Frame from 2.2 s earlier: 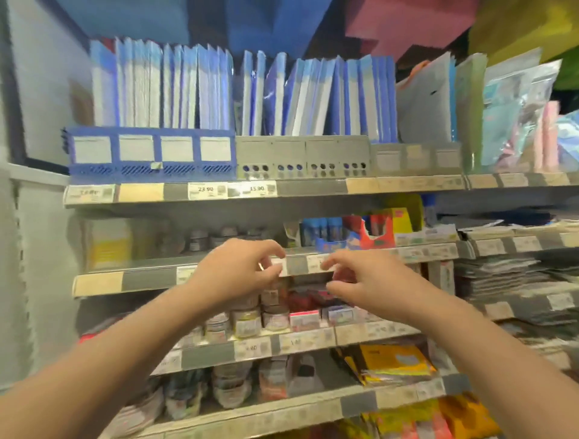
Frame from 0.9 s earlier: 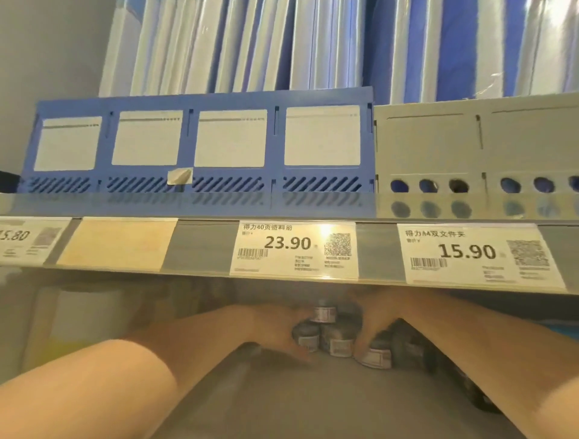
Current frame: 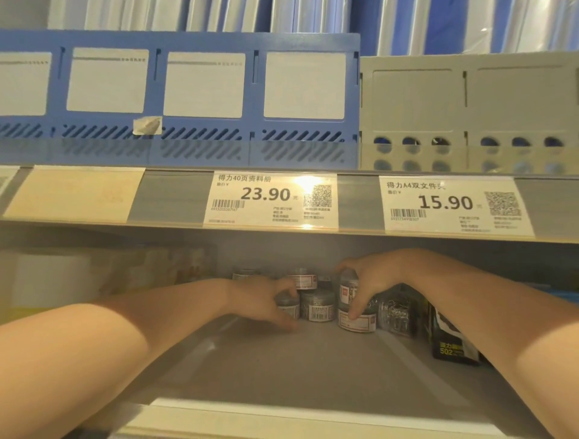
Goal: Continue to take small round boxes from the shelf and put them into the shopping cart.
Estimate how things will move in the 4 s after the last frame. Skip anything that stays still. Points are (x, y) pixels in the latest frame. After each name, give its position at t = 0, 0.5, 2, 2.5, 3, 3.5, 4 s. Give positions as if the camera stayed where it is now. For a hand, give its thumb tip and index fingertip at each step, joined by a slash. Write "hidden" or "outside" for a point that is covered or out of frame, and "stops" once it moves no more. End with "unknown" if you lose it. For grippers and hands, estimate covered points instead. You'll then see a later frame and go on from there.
stack of round paper clip boxes with red-white labels: (357, 306) (342, 305) hidden hidden hidden hidden hidden
right hand: (347, 316)/(331, 267) (333, 315)/(325, 272) unknown

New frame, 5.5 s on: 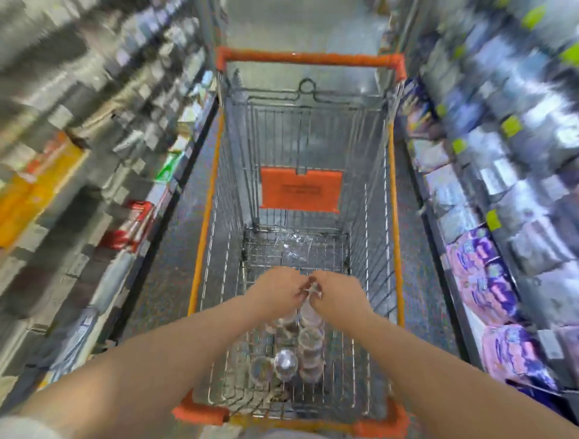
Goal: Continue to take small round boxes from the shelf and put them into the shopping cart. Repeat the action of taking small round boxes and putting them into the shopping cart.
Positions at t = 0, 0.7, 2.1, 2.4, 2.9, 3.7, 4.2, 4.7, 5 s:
right hand: (312, 289)/(307, 277) (57, 230)/outside unknown

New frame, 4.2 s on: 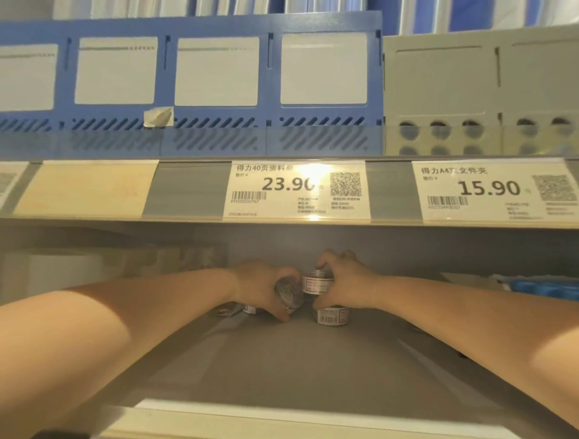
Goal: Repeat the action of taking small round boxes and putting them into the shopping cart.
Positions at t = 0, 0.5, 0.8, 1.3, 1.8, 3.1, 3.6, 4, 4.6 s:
stack of round boxes of colored paper clips: (281, 296) (272, 290) (271, 294) (268, 295) (280, 304) hidden hidden hidden hidden
left hand: (293, 317)/(302, 280) (291, 292)/(287, 262) (286, 299)/(283, 269) (290, 302)/(287, 261) (298, 312)/(306, 262) unknown
right hand: (311, 305)/(313, 265) (315, 295)/(326, 259) (313, 300)/(326, 261) (308, 306)/(318, 262) (314, 316)/(320, 257) unknown

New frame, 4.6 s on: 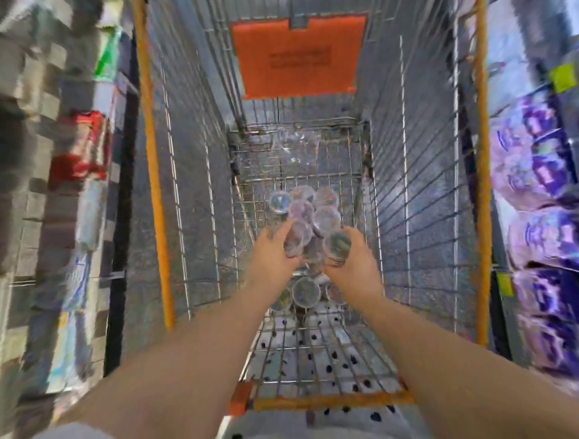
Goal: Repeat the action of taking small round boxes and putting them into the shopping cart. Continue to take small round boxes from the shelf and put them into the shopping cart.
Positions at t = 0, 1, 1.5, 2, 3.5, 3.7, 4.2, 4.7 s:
stack of round boxes of colored paper clips: (295, 239) (290, 263) (294, 260) (301, 284) hidden hidden hidden hidden
stack of round clip boxes with barcode label: (337, 246) (353, 263) (345, 265) (350, 261) hidden hidden hidden hidden
left hand: (304, 253)/(293, 215) (304, 269)/(277, 247) (310, 269)/(285, 243) (309, 257)/(300, 230) unknown
right hand: (318, 265)/(339, 228) (340, 273)/(363, 251) (326, 274)/(358, 247) (343, 272)/(350, 255) unknown

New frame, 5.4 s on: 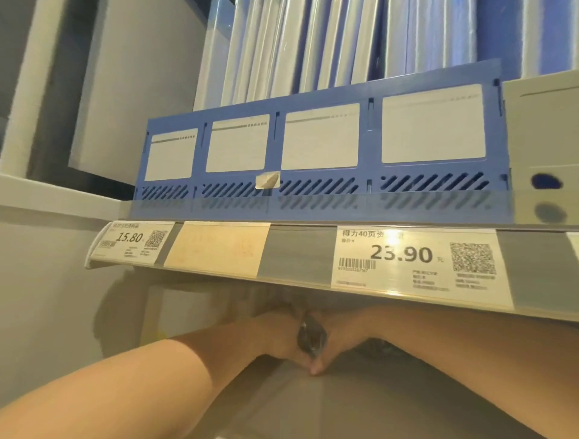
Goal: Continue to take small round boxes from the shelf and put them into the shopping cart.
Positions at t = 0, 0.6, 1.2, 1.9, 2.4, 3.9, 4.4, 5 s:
round box of multicolored clips: (308, 338) (302, 338) (312, 348) (310, 379) hidden hidden hidden hidden
round box of pink clips: hidden (312, 333) (352, 379) (405, 433) hidden hidden hidden hidden
left hand: (318, 363)/(310, 303) (307, 371)/(303, 327) (323, 382)/(314, 331) (357, 436)/(324, 346) unknown
right hand: (310, 365)/(305, 322) (302, 378)/(291, 325) (345, 401)/(331, 349) outside/(390, 390) unknown

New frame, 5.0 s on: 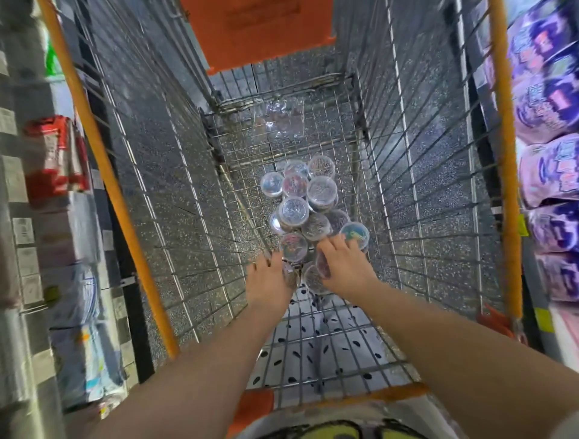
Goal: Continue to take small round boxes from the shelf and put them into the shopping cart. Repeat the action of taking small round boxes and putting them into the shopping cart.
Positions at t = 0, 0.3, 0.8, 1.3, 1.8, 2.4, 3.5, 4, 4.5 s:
round box of multicolored clips: (289, 274) (289, 278) (309, 265) (309, 265) hidden hidden hidden hidden hidden
round box of pink clips: (323, 264) (313, 278) (336, 279) (336, 279) hidden hidden hidden hidden hidden
left hand: (296, 280)/(279, 253) (295, 293)/(277, 266) (310, 276)/(309, 260) unknown
right hand: (321, 274)/(318, 245) (314, 293)/(309, 259) (311, 284)/(311, 251) (539, 25)/outside unknown

